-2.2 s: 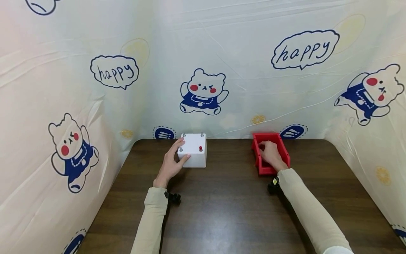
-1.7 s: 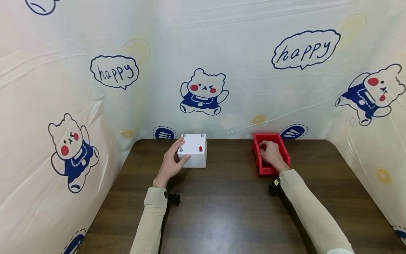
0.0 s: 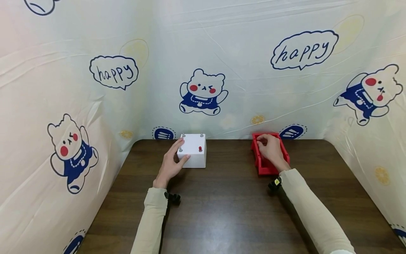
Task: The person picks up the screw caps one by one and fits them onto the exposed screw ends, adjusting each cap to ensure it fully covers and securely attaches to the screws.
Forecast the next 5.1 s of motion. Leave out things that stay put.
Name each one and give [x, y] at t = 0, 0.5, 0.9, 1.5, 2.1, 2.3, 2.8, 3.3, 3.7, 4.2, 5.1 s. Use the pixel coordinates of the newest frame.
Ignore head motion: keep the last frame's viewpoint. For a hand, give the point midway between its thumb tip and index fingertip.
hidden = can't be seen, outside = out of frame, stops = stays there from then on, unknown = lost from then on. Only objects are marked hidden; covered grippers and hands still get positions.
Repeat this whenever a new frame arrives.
small red screw cap: hidden hidden hidden hidden [252, 137] [251, 137] [247, 137] [245, 137] [243, 138] [241, 138] [236, 140]
right hand: [252, 141] [253, 139] [252, 139] [251, 137] [247, 137] [246, 137] [243, 138] [240, 139] [238, 138] [236, 139] [230, 140]

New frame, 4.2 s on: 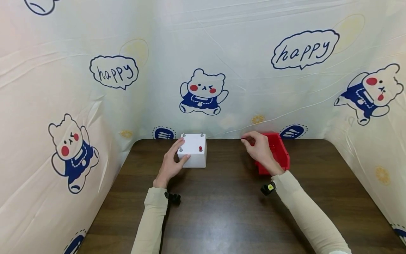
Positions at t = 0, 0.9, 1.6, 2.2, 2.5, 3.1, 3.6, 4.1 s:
small red screw cap: [241, 138] [236, 140] [232, 140] [228, 140] [226, 140] [223, 140] [220, 141] [216, 141]
right hand: [236, 139] [231, 140] [226, 141] [222, 141] [221, 141] [218, 141] [214, 141] [211, 141]

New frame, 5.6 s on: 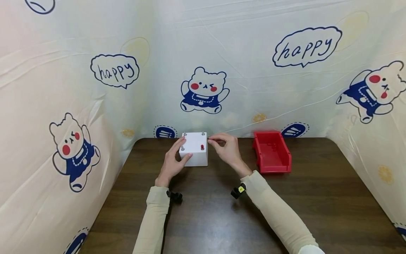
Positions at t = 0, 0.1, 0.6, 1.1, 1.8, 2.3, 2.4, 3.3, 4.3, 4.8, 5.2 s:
small red screw cap: [209, 139] [208, 139] [206, 140] [203, 139] [198, 139] [195, 140] [194, 141] [190, 142] [186, 142] stops
right hand: [203, 140] [202, 140] [200, 139] [197, 139] [193, 139] [189, 141] [189, 141] [184, 142] [181, 143] stops

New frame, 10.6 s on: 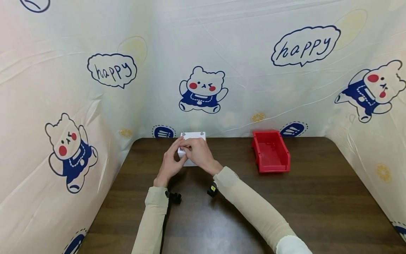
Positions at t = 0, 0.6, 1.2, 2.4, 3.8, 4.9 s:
right hand: [174, 146] [175, 145] [181, 143] [191, 141] [204, 140] [223, 140]

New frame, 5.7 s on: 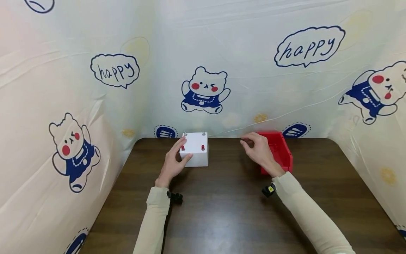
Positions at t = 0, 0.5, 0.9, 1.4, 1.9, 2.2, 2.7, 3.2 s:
right hand: [235, 141] [238, 141] [240, 140] [244, 141] [246, 142] stops

